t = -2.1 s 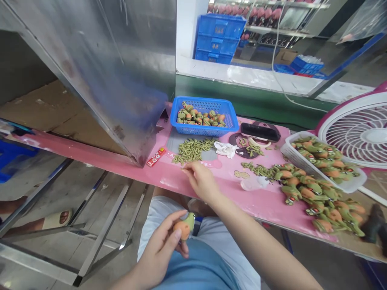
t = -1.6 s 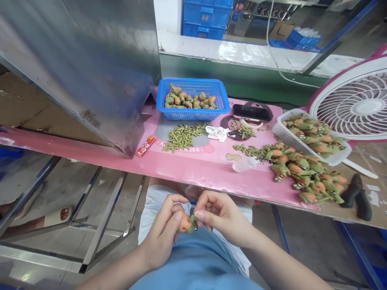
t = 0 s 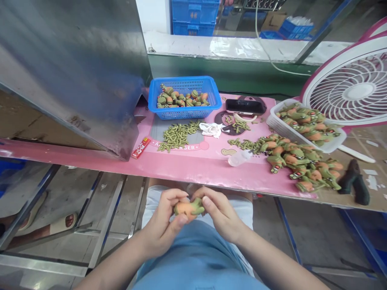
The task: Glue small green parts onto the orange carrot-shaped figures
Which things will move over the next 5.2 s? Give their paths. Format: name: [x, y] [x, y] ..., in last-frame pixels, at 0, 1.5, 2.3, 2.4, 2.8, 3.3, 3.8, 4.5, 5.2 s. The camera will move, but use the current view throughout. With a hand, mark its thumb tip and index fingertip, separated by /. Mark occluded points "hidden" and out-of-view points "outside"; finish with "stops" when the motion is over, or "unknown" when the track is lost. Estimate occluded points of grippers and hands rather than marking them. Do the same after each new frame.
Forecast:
orange and green toy figure: [188, 209] [191, 207] [185, 196] [186, 197] [192, 201] [202, 209] [202, 209] [196, 201] [197, 206]
small green curved part: hidden hidden [181, 185] [182, 185] [190, 189] hidden hidden [210, 204] [210, 210]
left hand: [184, 214]/[186, 197] [199, 218]/[186, 215] [179, 182]/[189, 198] [180, 181]/[192, 198] [193, 191]/[195, 204] [203, 195]/[199, 215] [204, 195]/[200, 215] [205, 207]/[196, 207] [204, 211]/[198, 213]
right hand: [201, 196]/[194, 203] [216, 195]/[210, 191] unknown

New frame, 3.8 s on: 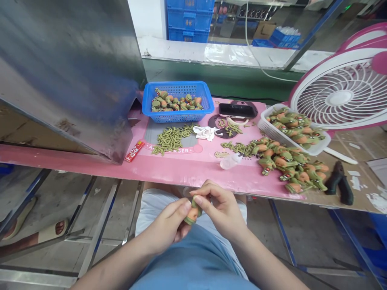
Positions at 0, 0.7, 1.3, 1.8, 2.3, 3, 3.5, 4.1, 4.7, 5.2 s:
orange and green toy figure: [193, 213] [187, 206] [188, 210] [181, 209] [181, 207] [179, 216] [180, 220] stops
small green curved part: hidden [200, 208] [200, 215] [178, 198] [179, 194] [178, 202] [179, 205] stops
translucent plastic glue bottle: [230, 161] [230, 161] [230, 161] [230, 161] [233, 177] [244, 224] [240, 252] stops
left hand: [195, 199]/[192, 219] [196, 211]/[187, 211] [195, 215]/[189, 217] [179, 204]/[181, 215] [173, 196]/[188, 212] [173, 202]/[184, 224] [172, 205]/[185, 226] stops
right hand: [194, 196]/[191, 197] [205, 206]/[199, 206] [204, 213]/[201, 216] [245, 180]/[259, 168] unknown

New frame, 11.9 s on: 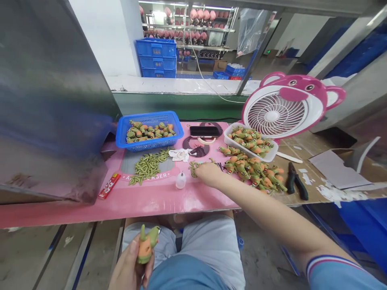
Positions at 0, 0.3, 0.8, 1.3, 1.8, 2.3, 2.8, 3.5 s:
orange and green toy figure: hidden [145, 248] [153, 241] [174, 243] [176, 249] [178, 252] [179, 254] [177, 246]
small green curved part: hidden [142, 233] [150, 226] hidden hidden hidden hidden hidden
small green curved part: hidden hidden [199, 177] [175, 230] [174, 242] [175, 246] [176, 238] [177, 229]
right hand: [196, 178]/[198, 176] [196, 177]/[199, 175] [198, 177]/[197, 178] [175, 230]/[176, 227] [173, 241]/[174, 240] [175, 243]/[175, 245] [173, 244]/[178, 248] [185, 236]/[177, 223]

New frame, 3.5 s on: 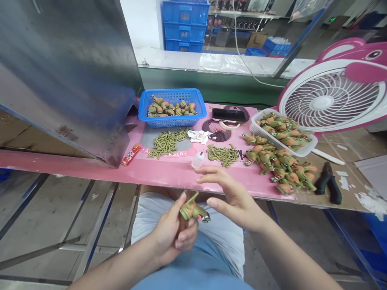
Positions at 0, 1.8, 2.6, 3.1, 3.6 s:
translucent plastic glue bottle: [198, 160] [198, 160] hidden hidden [188, 165]
orange and green toy figure: hidden hidden hidden [167, 93] [167, 106]
right hand: [204, 202]/[195, 191] [242, 167]/[243, 161] unknown

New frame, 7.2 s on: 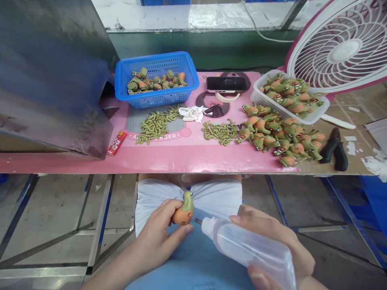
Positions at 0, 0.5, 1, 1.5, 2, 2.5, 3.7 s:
translucent plastic glue bottle: [251, 248] [249, 246] [249, 243] [248, 241] [244, 239] [232, 222] [189, 127]
orange and green toy figure: [184, 212] [184, 211] [183, 211] [183, 210] [184, 210] [181, 206] [149, 194]
left hand: [188, 222]/[186, 219] [187, 220]/[186, 217] [187, 220]/[185, 217] [187, 219]/[186, 217] [187, 218]/[185, 217] [185, 214]/[183, 212] [154, 198]/[157, 196]
right hand: [254, 266]/[234, 220] [252, 260]/[236, 224] [254, 257]/[243, 223] [251, 250]/[240, 220] [246, 249]/[236, 222] [234, 227]/[224, 204] [153, 139]/[150, 135]

